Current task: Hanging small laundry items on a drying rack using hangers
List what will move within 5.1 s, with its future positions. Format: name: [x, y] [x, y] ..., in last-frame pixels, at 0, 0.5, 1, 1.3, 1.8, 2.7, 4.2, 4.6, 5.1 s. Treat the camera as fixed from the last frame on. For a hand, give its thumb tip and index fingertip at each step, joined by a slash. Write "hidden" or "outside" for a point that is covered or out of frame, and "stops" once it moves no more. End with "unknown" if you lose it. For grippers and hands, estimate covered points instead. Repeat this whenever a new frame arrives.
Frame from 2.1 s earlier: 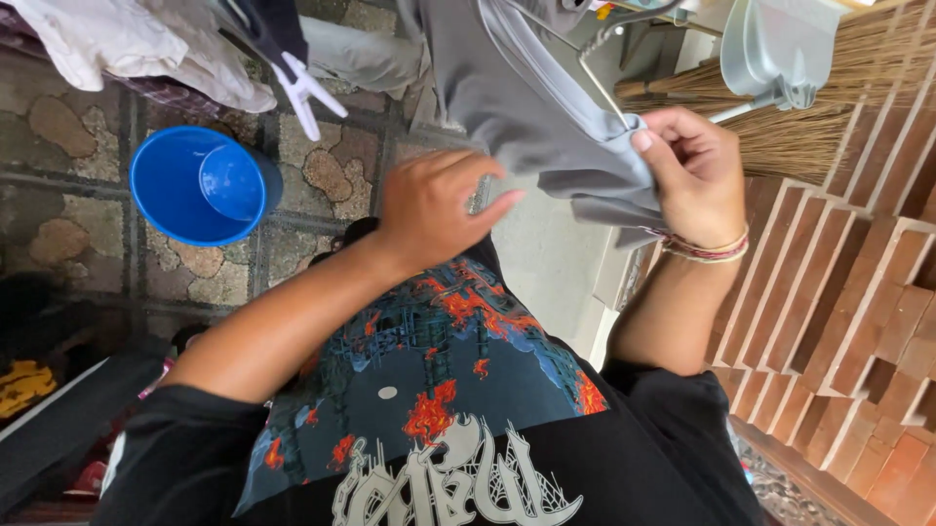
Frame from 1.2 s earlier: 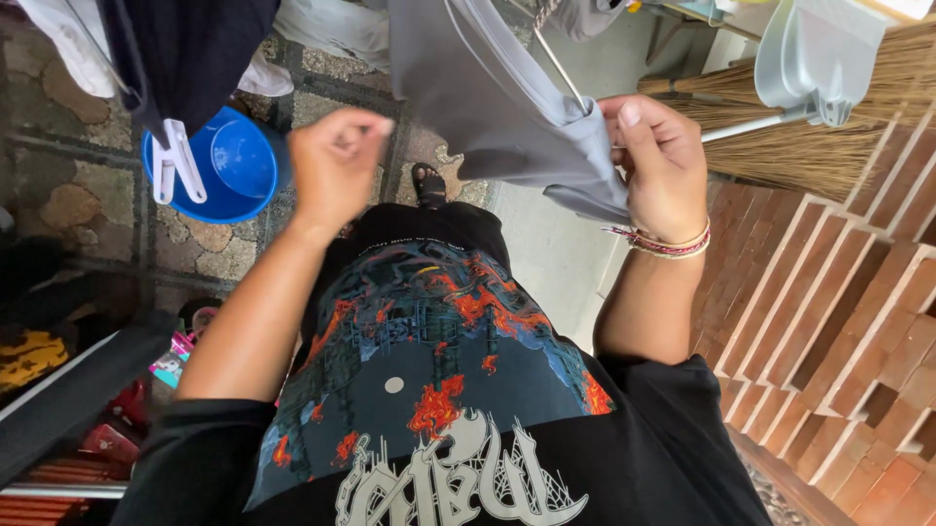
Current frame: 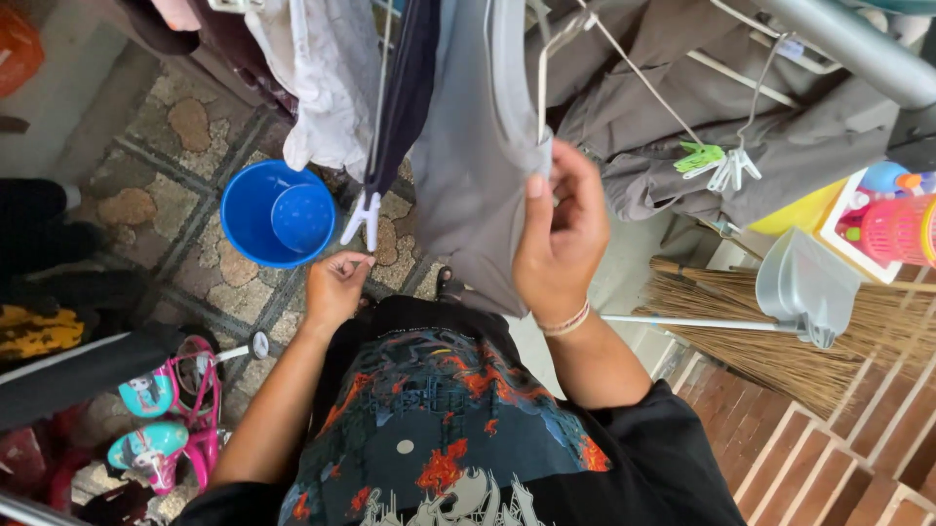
grey shirt on wire hanger: [475, 161] [453, 117] stops
small white garment: [333, 88] [333, 88] [333, 88] [333, 88] [333, 88] outside [250, 10] outside outside
left hand: [368, 265]/[369, 264] [340, 261]/[339, 270] [247, 309]/[214, 309] [224, 264]/[217, 259] [162, 206]/[162, 190] outside outside [52, 25]/outside outside
right hand: [538, 177]/[548, 141] [484, 157]/[526, 119] [295, 317]/[289, 301] [184, 242]/[174, 228] [120, 175]/[105, 151] outside outside outside outside

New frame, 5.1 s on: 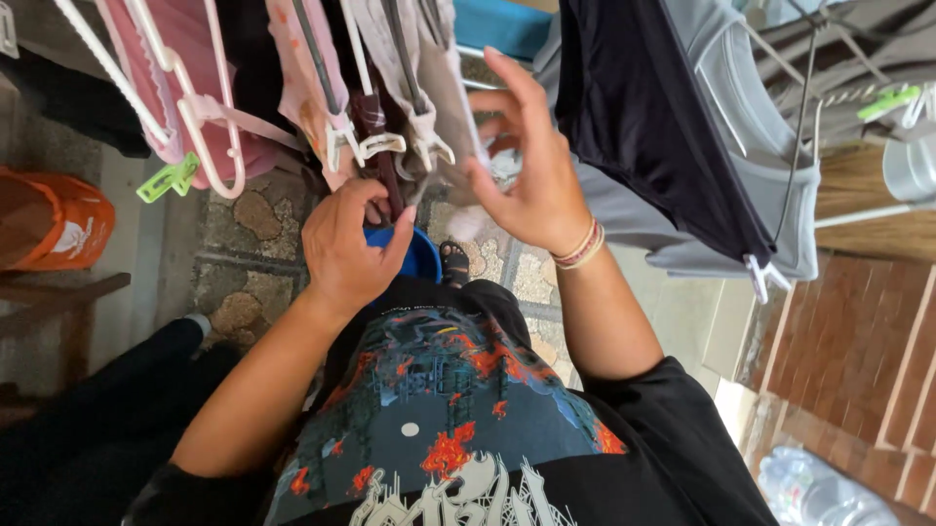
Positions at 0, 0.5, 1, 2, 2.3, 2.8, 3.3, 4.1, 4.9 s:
small white garment: [450, 110] [473, 76] [548, 146] [541, 293] [494, 289] [451, 315] [433, 304] [444, 297] [437, 287]
dark grey hanger: [436, 29] [491, 28] [607, 104] [556, 293] [511, 290] [471, 306] [475, 304] [481, 275] [475, 269]
left hand: [407, 205]/[385, 199] [417, 216]/[396, 216] [468, 272]/[463, 262] [478, 288]/[473, 259] [451, 304]/[455, 294] [378, 343]/[388, 334] [435, 318]/[444, 316] [388, 323]/[396, 322] [386, 336]/[387, 341]
right hand: [469, 161]/[495, 59] [496, 94]/[510, 109] [609, 211]/[607, 219] [647, 296]/[643, 295] [565, 293]/[573, 262] [500, 281]/[491, 282] [460, 304]/[449, 307] [513, 244]/[510, 237] [514, 224]/[507, 218]

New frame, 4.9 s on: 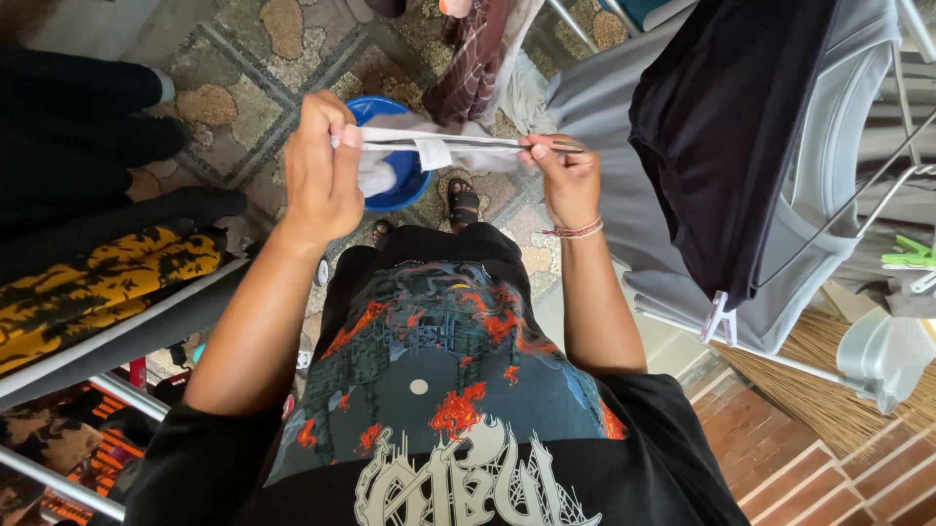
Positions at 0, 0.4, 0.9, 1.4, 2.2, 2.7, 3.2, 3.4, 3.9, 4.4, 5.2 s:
small white garment: [424, 149] [438, 143] [427, 186] [474, 130] [486, 178] [454, 150] [437, 167] [411, 163] [365, 170] [362, 179] [354, 134]
dark grey hanger: [475, 143] [488, 135] [435, 152] [580, 118] [665, 117] [649, 32] [635, 52] stops
left hand: [345, 127]/[343, 139] [377, 154]/[386, 137] [411, 147]/[416, 160] [425, 172]/[432, 143] [451, 186]/[464, 180] [433, 184]/[453, 170] [414, 187]/[432, 172] [408, 185]/[413, 187] [342, 207]/[313, 181] [300, 190]/[329, 188] [310, 207]/[342, 135]
right hand: [534, 147]/[531, 138] [552, 144]/[550, 136] [466, 167]/[460, 158] [560, 134]/[546, 131] [620, 140]/[643, 100] outside [685, 16]/outside [430, 172]/[417, 163] [421, 173]/[436, 176] [417, 163]/[424, 173] [375, 117]/[381, 120]

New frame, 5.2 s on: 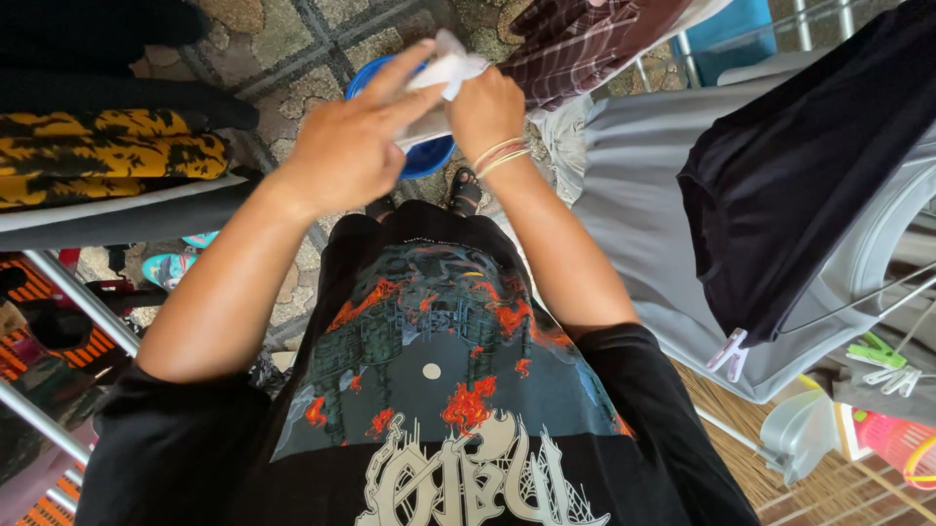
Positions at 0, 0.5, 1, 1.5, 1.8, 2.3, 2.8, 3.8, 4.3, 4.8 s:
small white garment: [443, 85] [427, 103] [401, 78] [406, 86] [389, 70] [439, 116] [371, 85] [367, 82] [388, 90] [389, 84]
left hand: [387, 142]/[454, 79] [397, 114]/[379, 113] [369, 36]/[387, 70] [371, 7]/[385, 45] outside/[341, 21] [425, 138]/[409, 106] [306, 48]/[327, 46] [301, 66]/[316, 65] [320, 83]/[353, 74] [322, 86]/[347, 86]
right hand: [458, 77]/[461, 81] [425, 68]/[462, 92] [407, 147]/[405, 108] [399, 179]/[423, 170] [417, 134]/[406, 129] [460, 62]/[474, 54] [414, 123]/[431, 101] [454, 94]/[422, 73] [478, 91]/[474, 90] [462, 106]/[441, 92]

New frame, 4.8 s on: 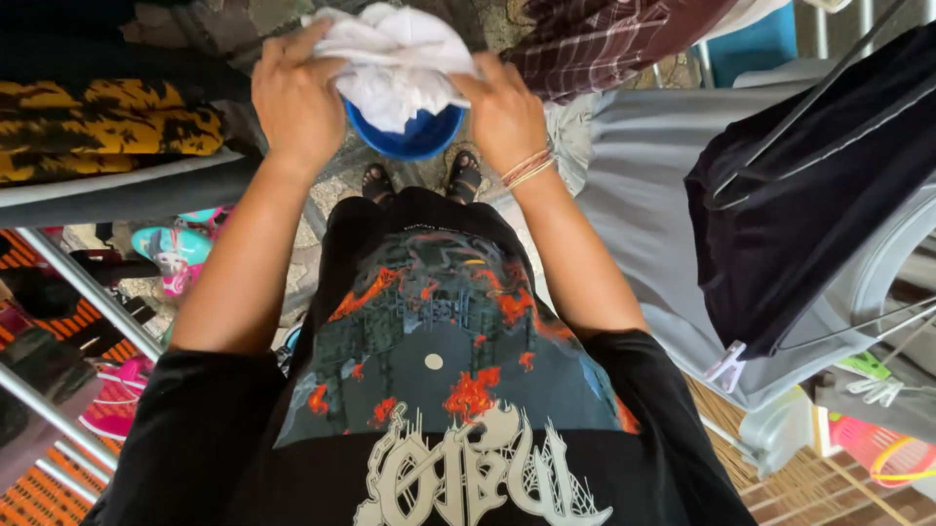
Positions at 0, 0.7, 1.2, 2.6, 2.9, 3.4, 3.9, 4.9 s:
small white garment: [398, 66] [409, 58] [435, 57] [398, 73] [373, 55] [388, 17] [456, 98] [421, 83]
left hand: [326, 65]/[353, 66] [332, 97]/[362, 60] [467, 106]/[447, 84] [345, 41]/[357, 23] [324, 35]/[327, 4] [387, 60]/outside [451, 99]/[441, 74] [411, 65]/[418, 32]
right hand: [473, 93]/[451, 78] [487, 98]/[453, 45] [475, 57]/[451, 42] [431, 112]/[424, 84] [503, 95]/[528, 83] [420, 108]/[419, 77] [452, 85]/[439, 68] [436, 125]/[430, 94]

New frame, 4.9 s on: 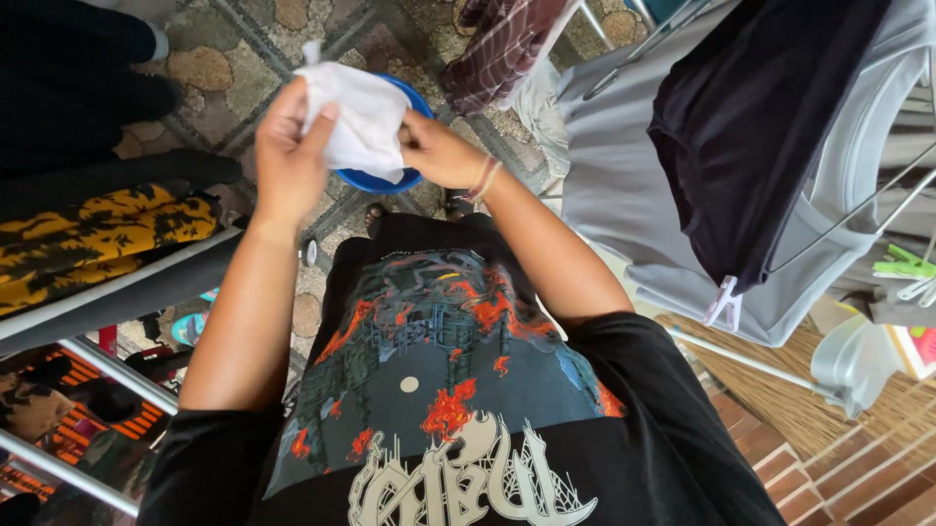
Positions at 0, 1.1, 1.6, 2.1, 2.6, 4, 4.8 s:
small white garment: [355, 120] [386, 123] [382, 151] [396, 141] [379, 132] [320, 123] [326, 131]
left hand: [335, 107]/[333, 76] [318, 118]/[321, 92] [354, 161]/[372, 134] [406, 165]/[381, 128] [293, 119]/[288, 116] [238, 134]/[248, 92] [312, 161]/[314, 134]
right hand: [385, 153]/[373, 126] [473, 123]/[507, 121] [386, 139]/[381, 132] [402, 136]/[380, 124] [445, 110]/[417, 99] [323, 117]/[327, 111] [384, 140]/[408, 97]

